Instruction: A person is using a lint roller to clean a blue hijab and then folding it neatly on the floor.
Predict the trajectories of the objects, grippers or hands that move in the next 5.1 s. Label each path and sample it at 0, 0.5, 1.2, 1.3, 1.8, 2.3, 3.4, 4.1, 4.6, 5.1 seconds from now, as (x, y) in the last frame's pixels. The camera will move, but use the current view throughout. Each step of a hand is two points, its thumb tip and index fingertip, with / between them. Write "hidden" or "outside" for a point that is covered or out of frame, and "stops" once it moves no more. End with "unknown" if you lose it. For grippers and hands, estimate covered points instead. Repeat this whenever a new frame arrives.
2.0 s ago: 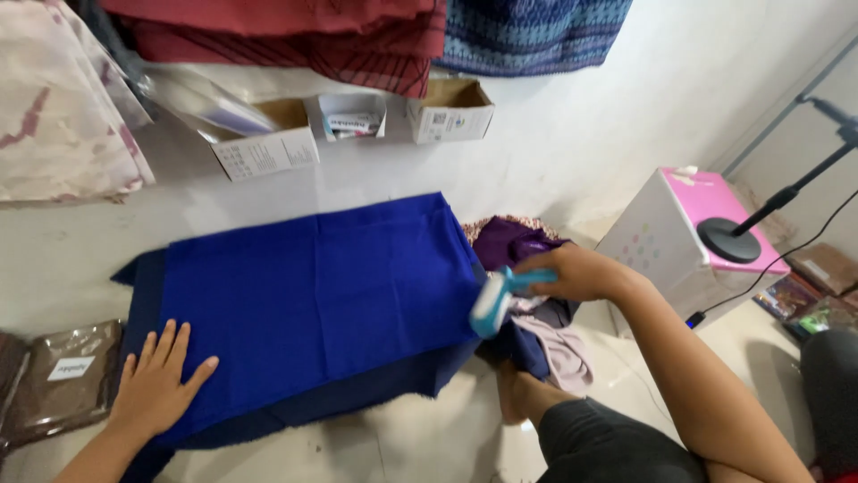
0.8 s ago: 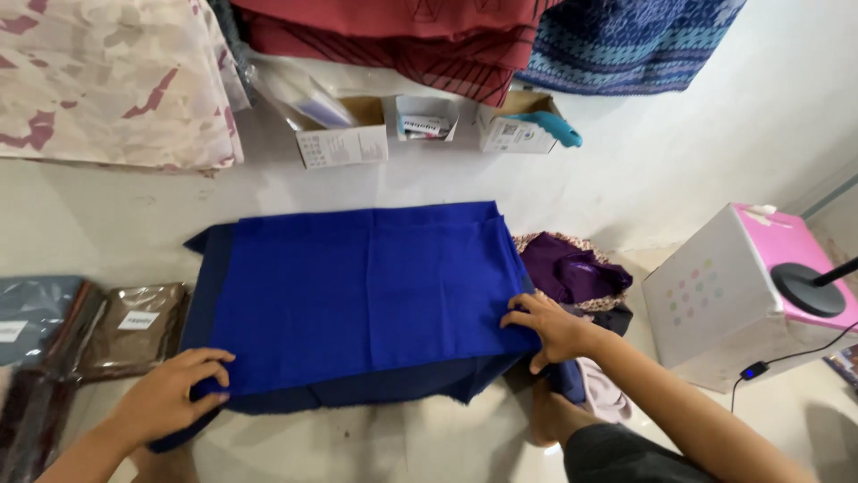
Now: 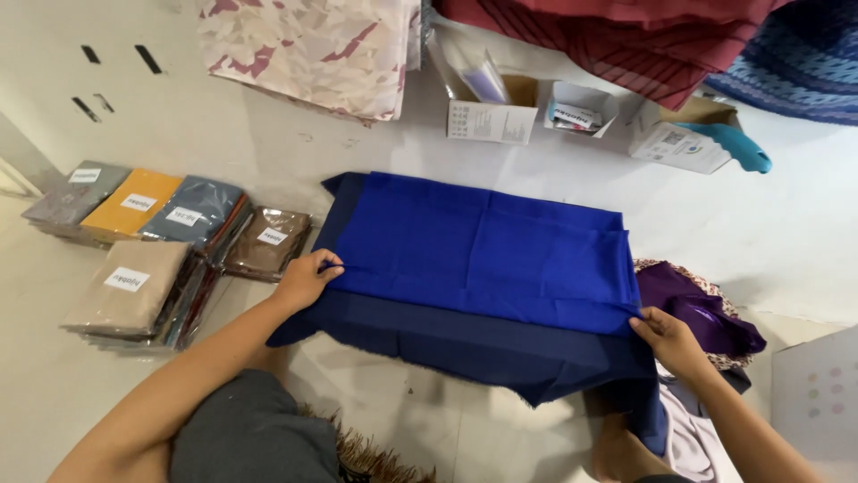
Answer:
royal blue hijab: (480, 255) (484, 269) (475, 278) (478, 277) (479, 297) (464, 281) (477, 279) (478, 280) (479, 287) (473, 289)
left hand: (341, 268)/(338, 265) (337, 247)/(335, 242) (362, 251)/(365, 249) (361, 246)/(361, 245) (334, 243)/(340, 248) (366, 189)/(358, 190) (375, 193)/(367, 193) (377, 189)/(376, 185) (379, 195)/(375, 193) (373, 202)/(366, 196)
right hand: (632, 323)/(628, 321) (639, 301)/(641, 294) (621, 297)/(631, 297) (633, 304)/(643, 308) (667, 306)/(669, 310) (608, 239)/(610, 240) (611, 230)/(618, 235) (611, 232)/(615, 238) (613, 239)/(620, 243) (608, 237)/(615, 234)

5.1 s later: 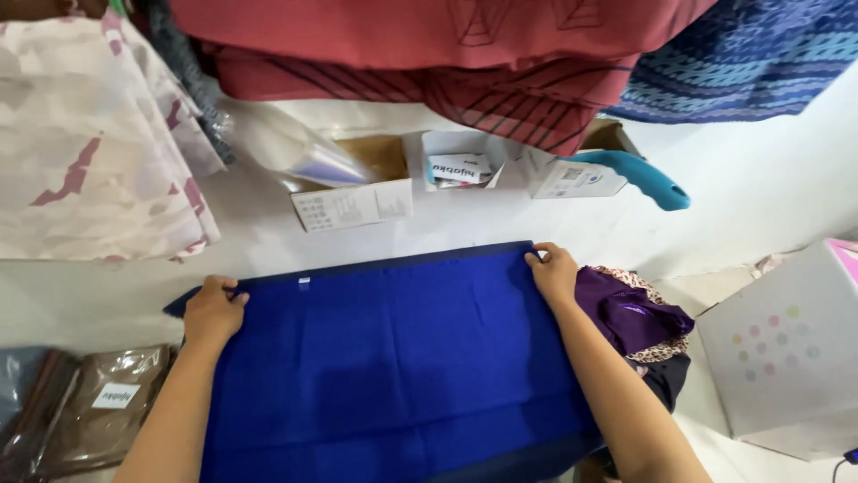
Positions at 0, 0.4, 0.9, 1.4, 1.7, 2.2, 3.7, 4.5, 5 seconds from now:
royal blue hijab: (399, 365) (398, 362) (435, 416) hidden hidden outside (369, 417) stops
teal lint roller: (625, 166) (625, 166) (625, 166) (625, 166) (625, 166) (625, 166) (625, 166) (595, 169) (438, 405)
left hand: (242, 298)/(231, 292) (231, 290)/(225, 289) (109, 264)/(100, 256) outside unknown
right hand: (527, 259)/(533, 252) (539, 248)/(542, 246) (703, 230)/(701, 217) outside outside (688, 231)/(676, 227) (491, 298)/(495, 271) (624, 194)/(639, 160) (498, 411)/(462, 372)

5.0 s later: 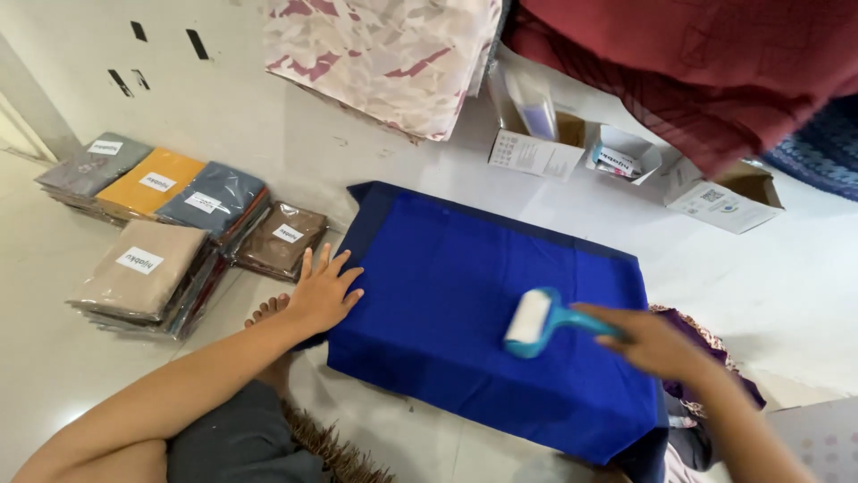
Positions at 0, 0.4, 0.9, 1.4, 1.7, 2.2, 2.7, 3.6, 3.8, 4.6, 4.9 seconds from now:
teal lint roller: (556, 319) (427, 272) (458, 293) (457, 244) (426, 203) (530, 329) (501, 244) (571, 329) (542, 263) (612, 376) (588, 270)
left hand: (359, 291)/(357, 270) (360, 285)/(356, 261) (373, 301)/(371, 268) (378, 304)/(368, 267) (375, 302)/(366, 266) (376, 302)/(368, 268) (393, 278)/(376, 256) (403, 284)/(397, 252) (396, 285)/(389, 250) stops
right hand: (604, 338)/(582, 306) (457, 291)/(442, 264) (488, 308)/(473, 284) (474, 260)/(477, 239) (439, 220)/(444, 201) (554, 336)/(548, 321) (514, 269)/(517, 248) (596, 336)/(594, 322) (558, 282)/(568, 262) (644, 379)/(643, 371) (603, 284)/(614, 274)

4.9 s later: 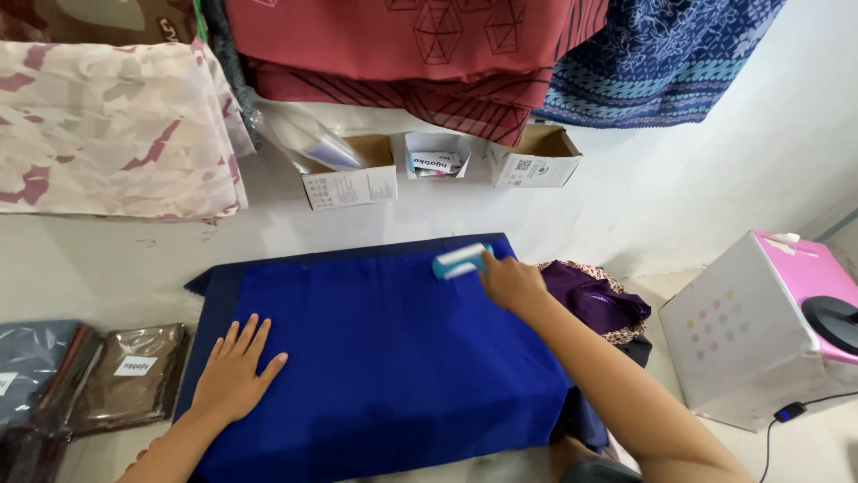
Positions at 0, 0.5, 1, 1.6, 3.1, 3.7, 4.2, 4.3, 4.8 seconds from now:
royal blue hijab: (378, 362) (378, 362) (378, 362) (378, 362) (374, 359) (391, 349) (377, 367) (379, 384) (386, 400)
teal lint roller: (468, 262) (515, 321) (513, 281) (517, 278) (557, 162) stops
left hand: (283, 358)/(263, 323) (286, 357)/(266, 322) (285, 358)/(267, 323) (284, 357)/(265, 322) (241, 296)/(235, 298) (255, 279)/(250, 269) (199, 313)/(203, 302) (188, 348)/(193, 337) (195, 449)/(205, 431)
right hand: (482, 273)/(489, 258) (541, 325)/(539, 307) (530, 284)/(540, 278) (538, 282)/(540, 268) (503, 257)/(505, 241) (506, 263)/(506, 251) (543, 279)/(535, 252) (561, 305)/(548, 283) (560, 390)/(553, 381)

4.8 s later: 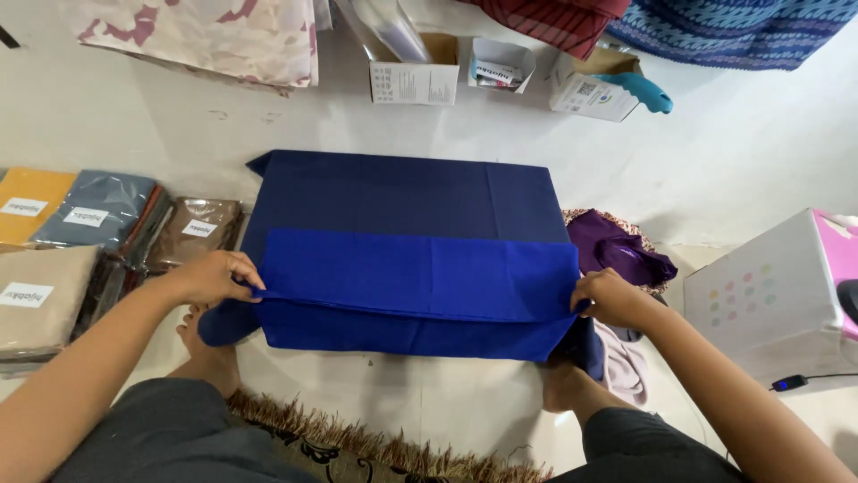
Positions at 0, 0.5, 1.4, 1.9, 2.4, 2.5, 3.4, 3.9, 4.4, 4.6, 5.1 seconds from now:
royal blue hijab: (422, 293) (422, 291) (429, 297) (427, 299) (426, 296) (423, 296) (435, 286) (418, 256) (415, 261) stops
left hand: (252, 302)/(260, 291) (253, 311)/(258, 302) (276, 238)/(264, 248) (276, 241)/(268, 241) (269, 229)/(261, 228) (263, 226)/(255, 225) (188, 161)/(197, 159) (267, 153)/(263, 153) (328, 171)/(320, 151) (408, 203)/(409, 181) (320, 204)/(313, 180)
right hand: (581, 319)/(576, 310) (580, 323)/(569, 315) (563, 254)/(563, 263) (558, 262)/(557, 260) (568, 257)/(575, 251) (571, 257)/(578, 250) (659, 205)/(654, 188) (552, 184)/(555, 169) (494, 191)/(502, 173) (430, 200)/(432, 181) (525, 210)/(540, 190)

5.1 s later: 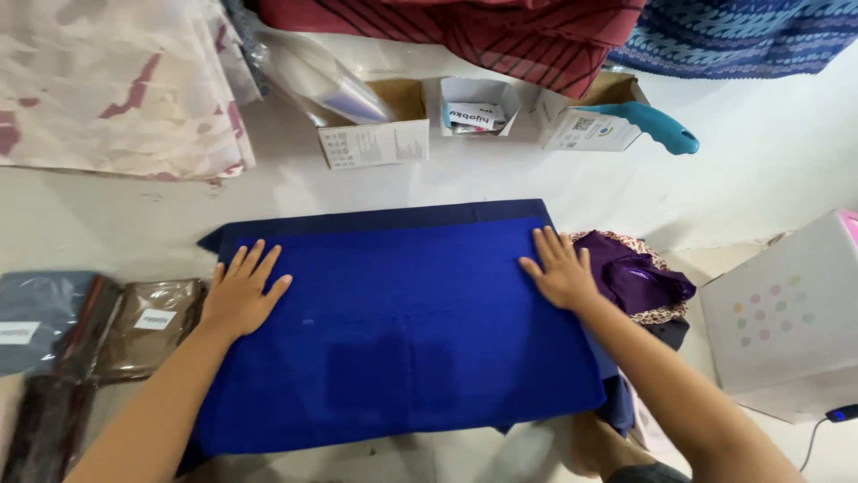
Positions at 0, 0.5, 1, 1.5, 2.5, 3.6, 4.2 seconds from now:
teal lint roller: (638, 117) (628, 149) (601, 148) (319, 276) (524, 247) (556, 256) (633, 127)
left hand: (287, 281)/(277, 251) (252, 275)/(239, 251) (252, 295)/(240, 267) (256, 277)/(253, 255) (279, 288)/(274, 261) (277, 282)/(272, 255) (308, 309)/(302, 272)
right hand: (519, 259)/(534, 232) (653, 138)/(666, 138) (664, 198)/(662, 179) (359, 273)/(342, 256) (570, 255)/(545, 228) (597, 253)/(571, 242) (668, 166)/(684, 140)

